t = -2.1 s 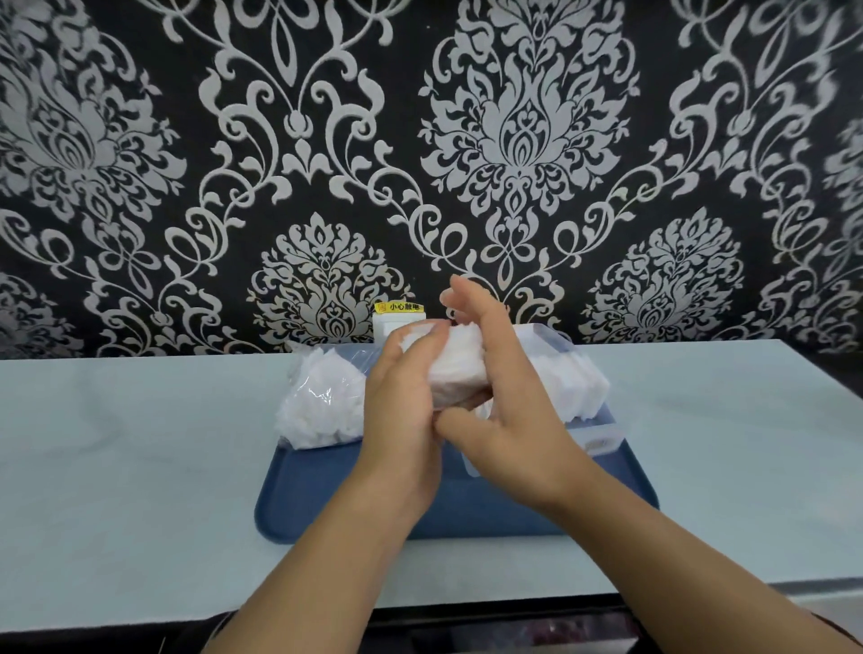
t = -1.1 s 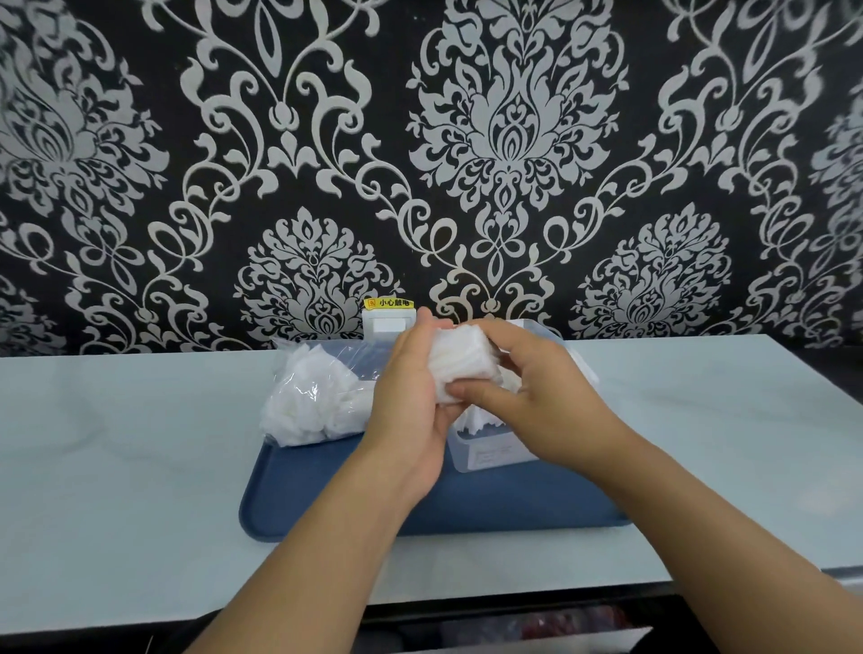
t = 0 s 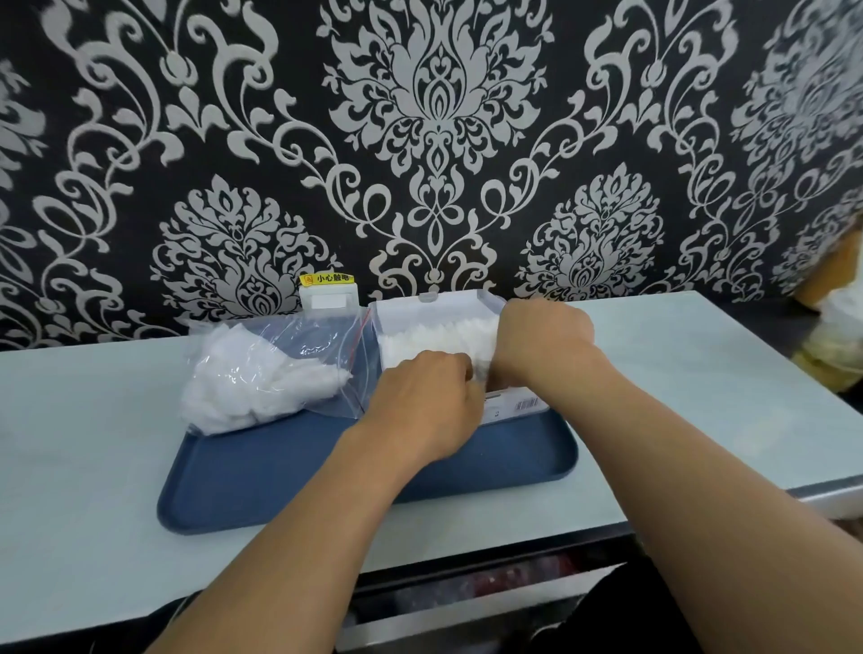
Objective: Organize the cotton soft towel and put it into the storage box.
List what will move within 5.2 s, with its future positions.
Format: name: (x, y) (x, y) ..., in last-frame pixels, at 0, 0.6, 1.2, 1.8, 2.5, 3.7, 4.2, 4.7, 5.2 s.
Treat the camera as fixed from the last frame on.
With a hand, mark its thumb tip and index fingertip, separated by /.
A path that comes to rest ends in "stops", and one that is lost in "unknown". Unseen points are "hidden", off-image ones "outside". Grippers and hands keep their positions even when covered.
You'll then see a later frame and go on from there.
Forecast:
clear zip bag of cotton pads: (272, 372) (272, 372) (272, 372) (251, 398) (248, 410) (248, 384) (189, 359) stops
clear plastic storage box: (456, 348) (447, 346) (413, 393) stops
loose bunch of white cotton pads: hidden hidden hidden hidden hidden (329, 308) (350, 281) (387, 337) (384, 337)
left hand: (470, 368)/(465, 382) (457, 365)/(462, 373) (225, 275)/(204, 238) (222, 368)/(235, 358) (225, 353)/(244, 352) (257, 351)/(212, 321) (353, 331)/(357, 318) (346, 307)/(340, 329) (328, 320)/(359, 319)
right hand: (501, 363)/(498, 310) (474, 365)/(516, 291) (407, 333)/(374, 340) (312, 391)/(306, 394) (253, 459)/(269, 405) (310, 338)/(317, 324) (345, 281)/(337, 303) (398, 361)/(384, 362) (387, 370)/(376, 335)

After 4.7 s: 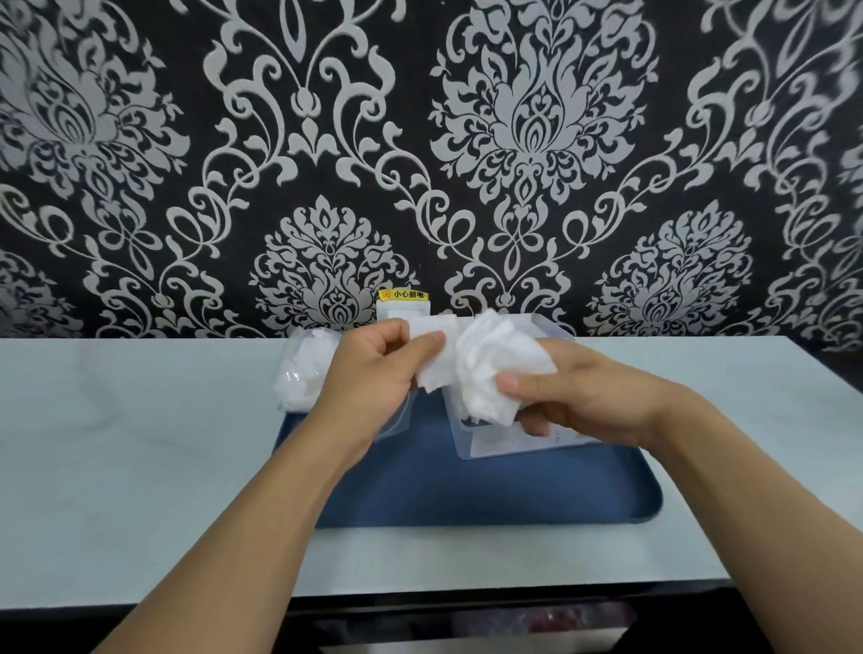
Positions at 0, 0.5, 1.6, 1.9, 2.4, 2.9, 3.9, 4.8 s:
loose bunch of white cotton pads: (483, 361) (477, 361) (459, 368) (446, 364) (467, 372) (471, 369) (469, 371) (452, 362)
left hand: (445, 330)/(432, 348) (423, 340)/(456, 341) (479, 395)/(470, 351) (451, 392)/(456, 351) (470, 406)/(487, 360) (492, 410)/(494, 348) (487, 409)/(495, 364) (453, 369)/(472, 343)
right hand: (496, 387)/(484, 386) (479, 393)/(469, 358) (498, 325)/(493, 302) (527, 333)/(513, 281) (500, 351)/(500, 302) (480, 341)/(480, 308) (494, 327)/(486, 329) (494, 341)/(501, 375)

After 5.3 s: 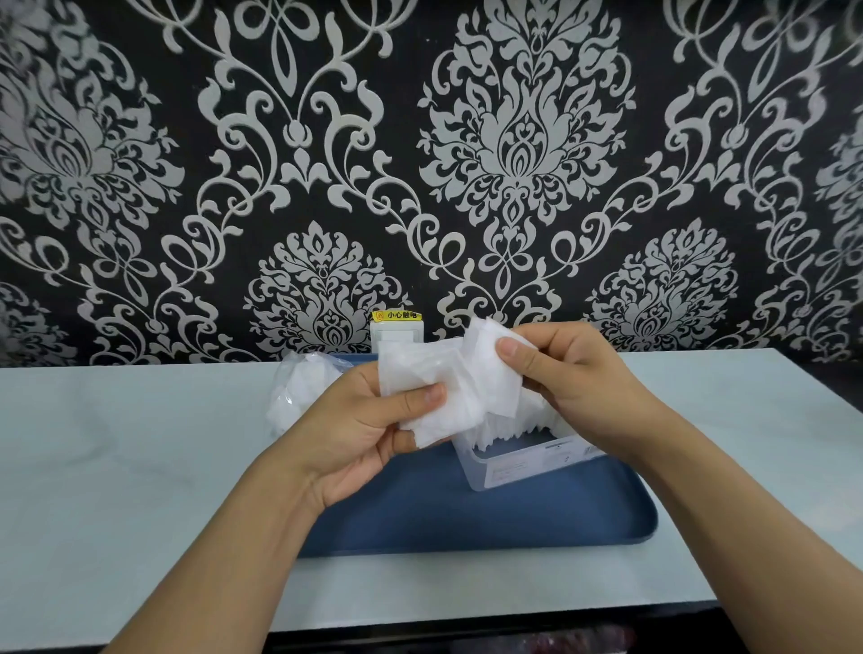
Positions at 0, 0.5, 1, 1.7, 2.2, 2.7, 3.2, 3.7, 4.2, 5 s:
clear plastic storage box: (526, 438) (526, 438) (526, 438) (544, 443) (525, 436) stops
loose bunch of white cotton pads: (434, 388) (470, 390) (483, 383) (499, 398) (470, 379) (473, 360) (479, 353) (483, 360) (482, 364) (490, 371)
small white cotton pad: (496, 364) (505, 346) (590, 338) hidden hidden hidden hidden hidden hidden hidden
left hand: (442, 397)/(460, 371) (492, 411)/(494, 372) (506, 389)/(505, 367) (516, 397)/(517, 381) (495, 383)/(496, 361) (457, 373)/(478, 349) (442, 370)/(441, 327) (470, 381)/(489, 352) (482, 394)/(481, 352) (494, 405)/(495, 351)
right hand: (499, 341)/(488, 370) (501, 346)/(489, 313) (579, 332)/(603, 340) (559, 411)/(553, 363) (499, 335)/(487, 348) (498, 345)/(483, 342) (513, 336)/(513, 340) (499, 353)/(497, 341) (497, 344)/(485, 326) (499, 363)/(495, 343)

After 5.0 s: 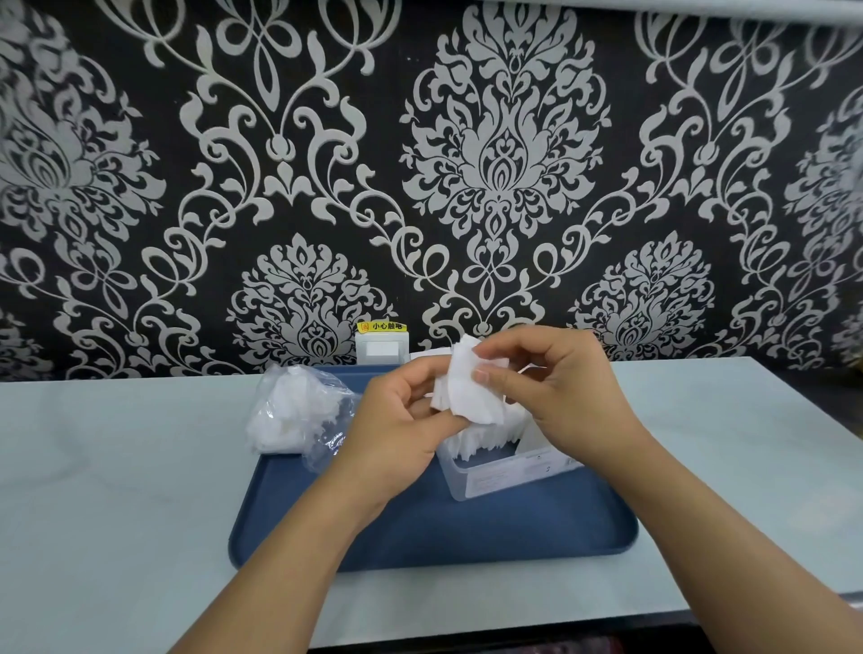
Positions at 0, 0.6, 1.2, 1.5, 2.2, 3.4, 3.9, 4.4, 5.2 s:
left hand: (475, 417)/(475, 363) (453, 363)/(468, 371) (445, 381)/(465, 380) (445, 377)/(467, 374) (439, 371)/(457, 368) (453, 372)/(480, 361) (448, 369)/(476, 358) (450, 358)/(472, 360) (449, 366)/(463, 366)
right hand: (480, 375)/(476, 355) (461, 388)/(464, 377) (468, 382)/(469, 369) (471, 382)/(470, 371) (478, 376)/(476, 364) (467, 383)/(474, 337) (474, 378)/(458, 340) (478, 371)/(464, 361) (481, 379)/(471, 368)

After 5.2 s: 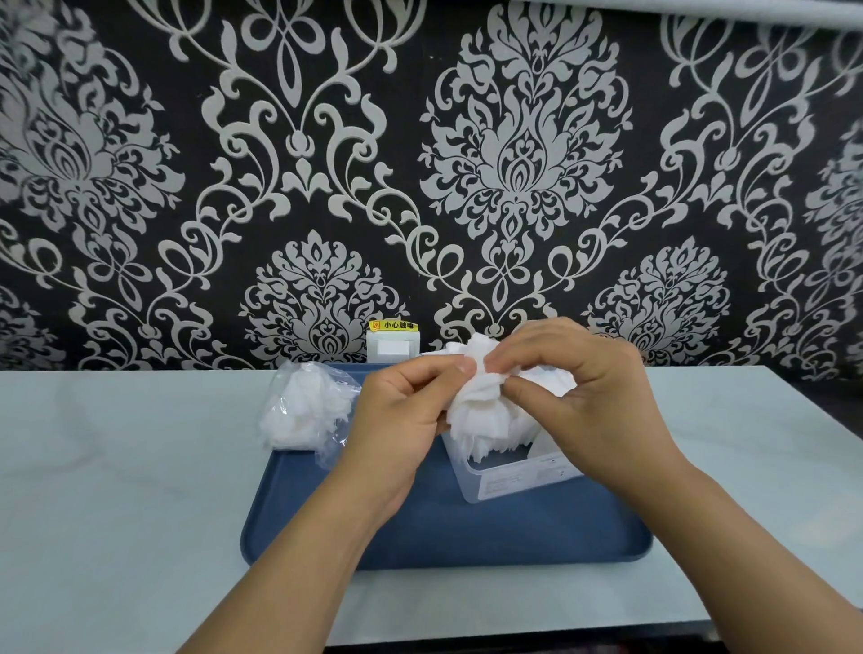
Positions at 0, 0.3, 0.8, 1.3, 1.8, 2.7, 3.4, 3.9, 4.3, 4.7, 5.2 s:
clear plastic storage box: (515, 452) (515, 452) (515, 452) (515, 452) (515, 452) (515, 452) (515, 452) (547, 459) (539, 462) stops
loose bunch of white cotton pads: (479, 382) (485, 386) (483, 381) (484, 362) (471, 367) (480, 363) (444, 380) (494, 434) (491, 400) (492, 395) (494, 380)
left hand: (467, 367)/(481, 367) (466, 375)/(484, 369) (459, 365)/(480, 359) (480, 352)/(494, 355) (447, 337)/(482, 346) (479, 375)/(489, 349) (436, 388)/(426, 334) (488, 436)/(499, 377) (489, 409)/(476, 352) (488, 424)/(480, 341) (484, 408)/(486, 345)
right hand: (500, 380)/(491, 369) (501, 375)/(493, 366) (482, 373)/(496, 315) (477, 356)/(522, 359) (474, 360)/(491, 363) (488, 376)/(484, 337) (542, 420)/(561, 418) (556, 416)/(557, 383) (552, 368)/(548, 342) (498, 377)/(492, 352) (527, 342)/(516, 340)

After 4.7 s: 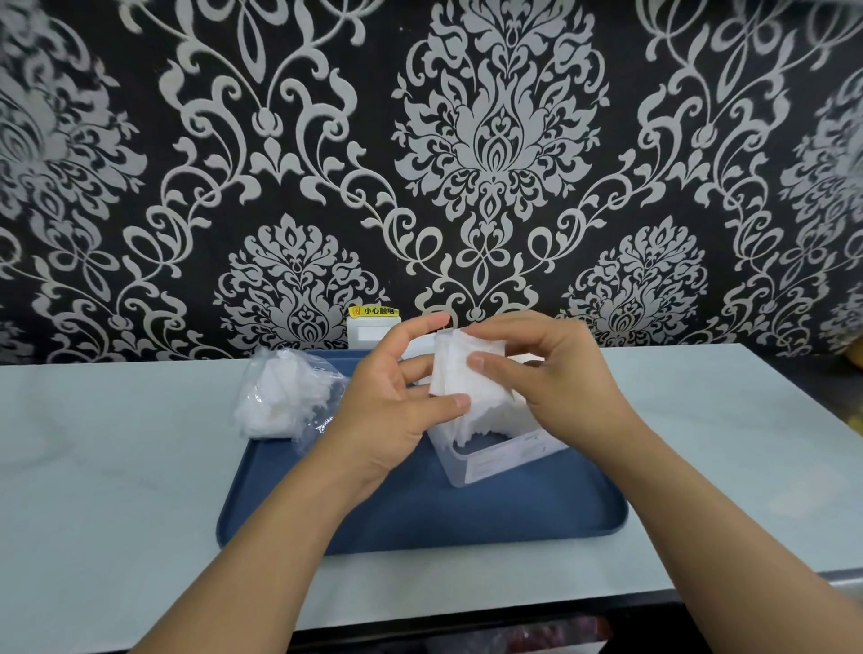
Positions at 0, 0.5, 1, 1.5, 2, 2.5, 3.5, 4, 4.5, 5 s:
loose bunch of white cotton pads: (467, 376) (470, 362) (477, 391) (473, 393) (472, 391) (472, 399) (469, 401) (477, 400) (484, 403) (484, 379)
left hand: (464, 406)/(455, 322) (460, 390)/(461, 327) (458, 383)/(463, 335) (445, 361)/(464, 336) (452, 368)/(452, 337) (448, 377)/(462, 341) (436, 369)/(472, 342) (448, 361)/(470, 334) (452, 362)/(483, 332) (474, 392)/(481, 334)
right hand: (473, 359)/(465, 333) (501, 322)/(490, 320) (469, 389)/(466, 361) (466, 385)/(479, 375) (480, 378)/(484, 352) (465, 391)/(466, 357) (457, 402)/(461, 358) (459, 400)/(461, 362) (469, 395)/(466, 362) (479, 373)/(505, 373)

